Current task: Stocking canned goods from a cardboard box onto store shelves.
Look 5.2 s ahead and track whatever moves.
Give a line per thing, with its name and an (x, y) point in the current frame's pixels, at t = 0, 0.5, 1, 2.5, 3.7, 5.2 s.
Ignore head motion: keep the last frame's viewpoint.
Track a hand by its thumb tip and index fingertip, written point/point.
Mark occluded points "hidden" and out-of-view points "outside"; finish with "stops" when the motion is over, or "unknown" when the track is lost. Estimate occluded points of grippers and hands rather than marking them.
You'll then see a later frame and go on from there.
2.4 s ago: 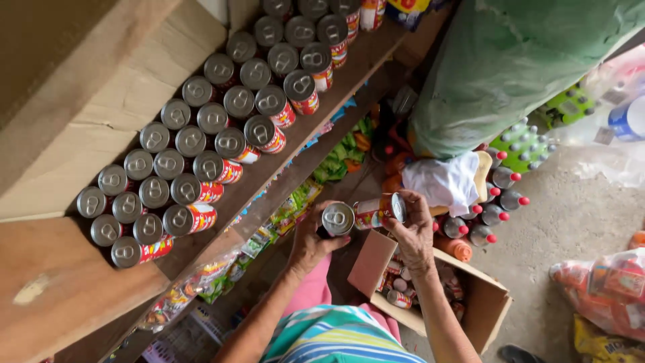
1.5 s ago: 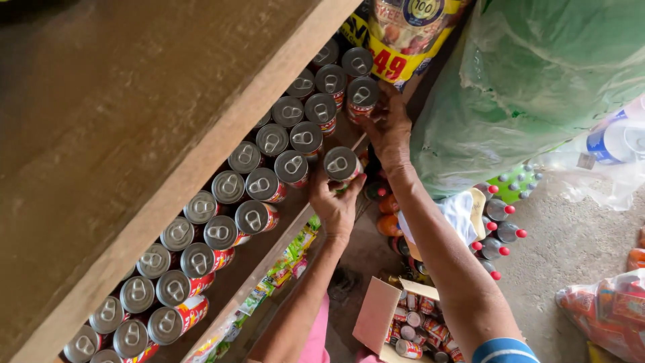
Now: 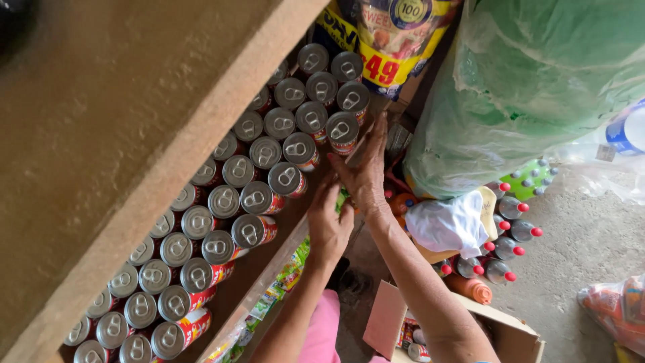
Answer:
red pull-tab can: (353, 100) (353, 100) (342, 78) (358, 72) hidden hidden
red pull-tab can: (343, 132) (349, 130) (337, 115) (349, 103) hidden hidden
red pull-tab can: (348, 68) (352, 65) (323, 50) (335, 47) hidden hidden
left hand: (346, 200)/(340, 173) (351, 76)/(347, 46) (338, 70)/(322, 38) (348, 75)/(343, 47) (455, 235)/(448, 208) (445, 301)/(439, 312)
right hand: (332, 153)/(384, 113) (334, 151)/(384, 101) (324, 141)/(363, 83) (349, 114)/(377, 84) (469, 270)/(482, 257) (462, 329)/(457, 305)

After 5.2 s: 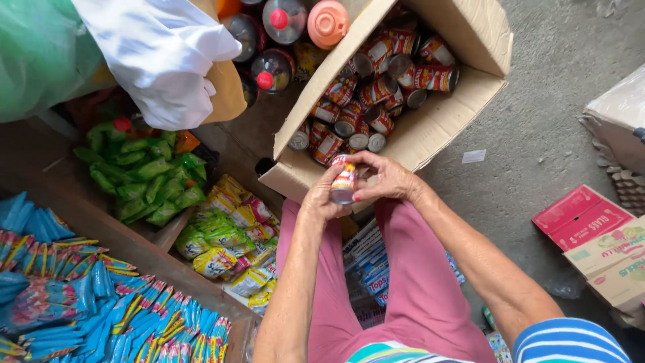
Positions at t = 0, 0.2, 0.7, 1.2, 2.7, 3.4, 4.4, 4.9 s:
red pull-tab can: (344, 180) (330, 184) (310, 185) (292, 236) outside outside outside outside
red pull-tab can: hidden hidden hidden (319, 231) outside outside stops
left hand: (335, 163)/(353, 168) (341, 186)/(329, 167) (334, 196)/(306, 174) (319, 252)/(285, 218) outside outside outside outside
right hand: (359, 190)/(351, 154) (366, 131)/(370, 115) (348, 115)/(357, 99) (331, 256)/(311, 207) outside outside outside outside

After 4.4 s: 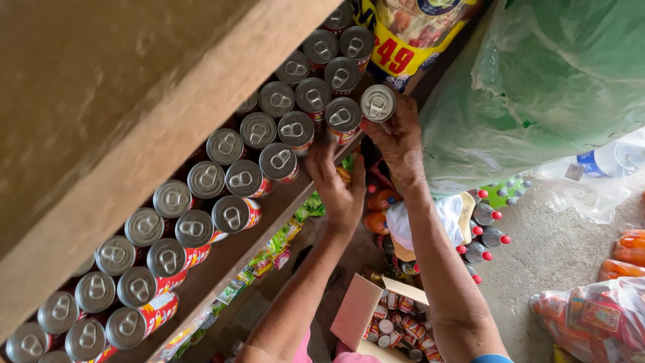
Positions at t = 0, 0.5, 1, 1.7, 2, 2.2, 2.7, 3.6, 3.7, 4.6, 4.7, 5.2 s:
red pull-tab can: (378, 105) (372, 84) (360, 82) stops
red pull-tab can: hidden hidden hidden hidden hidden hidden hidden (404, 311) (406, 310) outside outside outside
left hand: (358, 157)/(331, 136) (378, 172)/(363, 141) (375, 183)/(363, 150) (379, 244)/(373, 228) (381, 348)/(383, 332) (388, 348)/(392, 335) (368, 270)/(366, 268) (405, 317)/(400, 300) (406, 320)/(401, 302) outside outside outside
right hand: (362, 124)/(381, 88) (367, 107)/(389, 74) (348, 141)/(369, 119) (371, 215)/(399, 194) (404, 300)/(427, 288) (413, 338)/(432, 331) (406, 330)/(417, 319) (379, 297)/(382, 287) (374, 301)/(385, 287) outside outside outside

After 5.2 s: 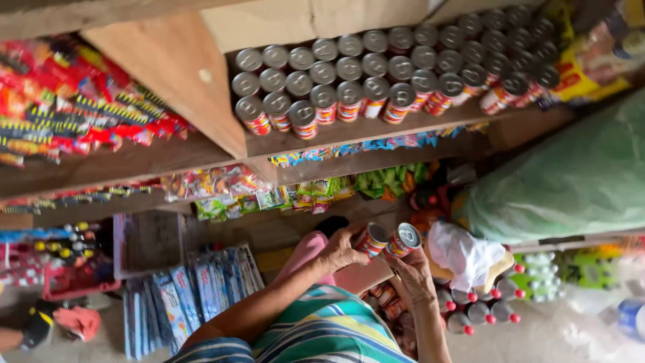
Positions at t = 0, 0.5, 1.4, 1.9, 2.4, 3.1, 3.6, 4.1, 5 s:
red pull-tab can: (371, 240) (296, 120) hidden hidden hidden hidden hidden (249, 61) hidden
red pull-tab can: (403, 240) (331, 110) hidden hidden hidden hidden hidden (282, 57) hidden
left hand: (368, 262)/(377, 228) (302, 142)/(287, 106) (239, 74)/(228, 66) (246, 76)/(232, 66) (265, 86)/(251, 77) (247, 89)/(236, 72) (230, 77)/(215, 62) (325, 177)/(306, 156) (204, 100)/(204, 109)
right hand: (391, 258)/(396, 236) (317, 140)/(323, 107) (281, 55)/(287, 43) (284, 60)/(286, 59) (312, 99)/(311, 105) (246, 69)/(249, 68) (239, 76)/(243, 67) (366, 202)/(371, 189) (405, 356)/(409, 356)

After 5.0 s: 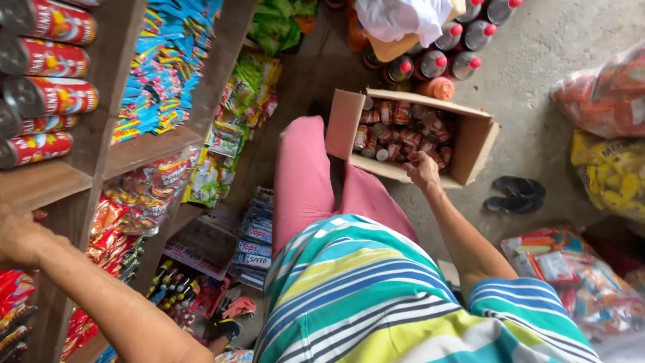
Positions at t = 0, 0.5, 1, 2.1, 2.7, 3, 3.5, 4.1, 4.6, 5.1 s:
red pull-tab can: hidden hidden hidden hidden (336, 129) (318, 128) (263, 174) (222, 254) (198, 277) (190, 271)
red pull-tab can: hidden hidden hidden hidden (373, 138) (359, 138) (291, 145) (236, 220) (208, 263) (201, 252)
right hand: (404, 165)/(409, 159) (400, 168)/(403, 163) (391, 167)/(394, 162) (374, 138)/(370, 128) (369, 138)/(378, 129) (364, 134)/(363, 126) (296, 135)/(285, 132) (237, 218)/(222, 201) (222, 276)/(191, 252) (217, 266)/(189, 242)

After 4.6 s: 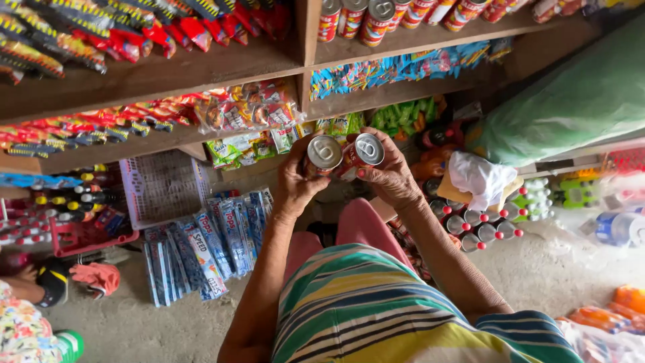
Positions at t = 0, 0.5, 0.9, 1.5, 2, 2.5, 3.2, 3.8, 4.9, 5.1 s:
red pull-tab can: (322, 156) (318, 146) (349, 95) hidden hidden hidden hidden hidden hidden hidden
red pull-tab can: (364, 153) (350, 144) (382, 88) hidden hidden hidden hidden hidden outside hidden
left hand: (325, 181)/(316, 134) (325, 167)/(314, 126) (357, 114)/(343, 75) outside outside outside outside outside outside outside
right hand: (361, 174)/(361, 132) (347, 167)/(349, 128) (377, 113)/(382, 78) outside outside outside outside outside outside (370, 44)/(368, 33)

